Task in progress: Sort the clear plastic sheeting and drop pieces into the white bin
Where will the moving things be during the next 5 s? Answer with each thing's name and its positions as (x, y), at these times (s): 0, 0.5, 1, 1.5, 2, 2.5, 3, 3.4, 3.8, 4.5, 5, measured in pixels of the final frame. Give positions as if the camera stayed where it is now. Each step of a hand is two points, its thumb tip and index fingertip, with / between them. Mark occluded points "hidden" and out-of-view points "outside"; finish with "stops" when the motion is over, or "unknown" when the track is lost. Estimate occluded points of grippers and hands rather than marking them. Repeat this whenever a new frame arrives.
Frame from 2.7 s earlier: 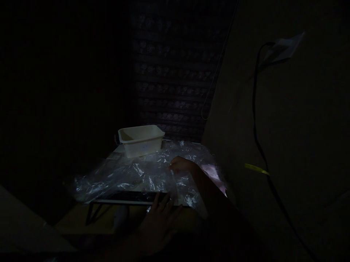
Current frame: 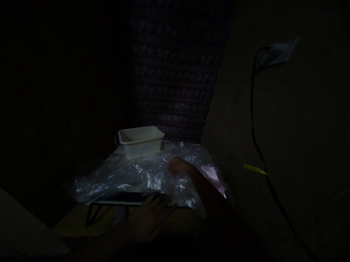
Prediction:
clear plastic sheet piece: (164, 183) (164, 182) (165, 179) (164, 179) (165, 179) (164, 179) (164, 179) (164, 180) (161, 178) (157, 178) (158, 180)
left hand: (162, 226)/(177, 208) (164, 232)/(179, 213) (161, 199)/(167, 191) (169, 219)/(176, 195) unknown
right hand: (167, 171)/(170, 170) (168, 171)/(169, 169) (167, 170)/(170, 167) (167, 170)/(165, 164) (168, 169)/(166, 163) (167, 166)/(166, 157) (170, 163)/(169, 154) (165, 161)/(164, 162) (164, 156)/(163, 157) (157, 156)/(150, 153) (150, 165)/(148, 162)

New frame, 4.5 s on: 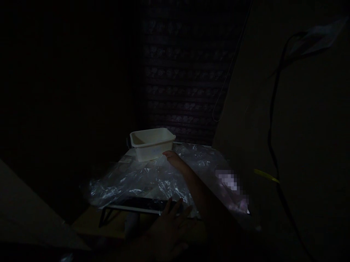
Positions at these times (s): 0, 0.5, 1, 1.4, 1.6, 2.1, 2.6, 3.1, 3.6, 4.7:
right hand: (168, 159)/(161, 155) (161, 168)/(159, 165) (160, 159)/(158, 153) (172, 161)/(168, 159) (176, 165)/(173, 165) (177, 168)/(173, 169) (179, 168)/(175, 169) (176, 166)/(173, 166) (167, 171)/(165, 163) (181, 171)/(180, 166)

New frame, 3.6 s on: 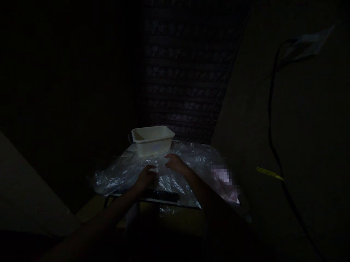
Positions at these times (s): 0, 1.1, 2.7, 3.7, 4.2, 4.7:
clear plastic sheet piece: (165, 178) (168, 180) (170, 177) (172, 183) (171, 183) (168, 181)
left hand: (158, 175)/(155, 169) (158, 174)/(160, 172) (160, 159)/(159, 151) (155, 182)/(164, 176) (156, 182)/(163, 174) (160, 175)/(163, 172)
right hand: (166, 166)/(164, 159) (179, 166)/(178, 162) (183, 159)/(177, 154) (188, 178)/(181, 171) (185, 184)/(179, 171) (181, 176)/(177, 168)

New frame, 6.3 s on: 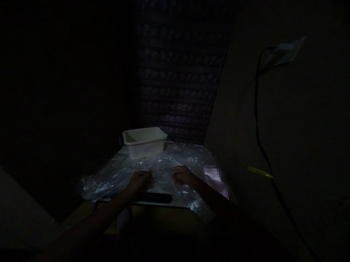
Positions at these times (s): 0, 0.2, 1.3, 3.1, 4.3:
clear plastic sheet piece: (162, 178) (164, 174) (161, 171) (167, 172) (165, 168)
left hand: (153, 173)/(152, 178) (153, 172)/(153, 177) (149, 175)/(145, 169) (163, 192)/(171, 178) (154, 169)/(156, 168)
right hand: (172, 175)/(171, 174) (175, 172)/(173, 174) (172, 173)/(175, 176) (171, 167)/(174, 169) (174, 165)/(175, 166)

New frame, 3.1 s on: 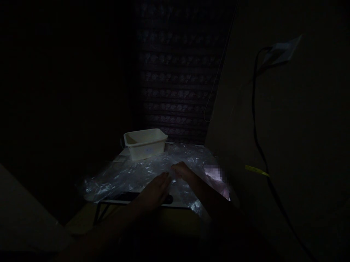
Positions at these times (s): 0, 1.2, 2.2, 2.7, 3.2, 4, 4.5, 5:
clear plastic sheet piece: (168, 172) (165, 169) (162, 160) stops
left hand: (164, 193)/(171, 178) (155, 170)/(156, 169) (149, 151)/(149, 151) (145, 149)/(144, 158) (147, 150)/(149, 154) (150, 151)/(154, 151) (152, 153)/(155, 152) (153, 156)/(155, 150)
right hand: (172, 168)/(174, 169) (175, 166)/(175, 167) (177, 147)/(174, 151) (177, 148)/(175, 147) (177, 150)/(176, 150) stops

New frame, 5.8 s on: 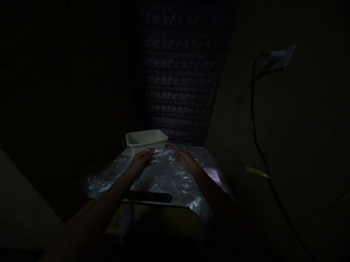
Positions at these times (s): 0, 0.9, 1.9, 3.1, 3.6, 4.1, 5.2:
left hand: (154, 153)/(156, 150) (152, 153)/(153, 148) (154, 154)/(156, 153) (156, 154)/(158, 153) (155, 154)/(157, 152) (157, 159)/(156, 149) (158, 158)/(160, 160)

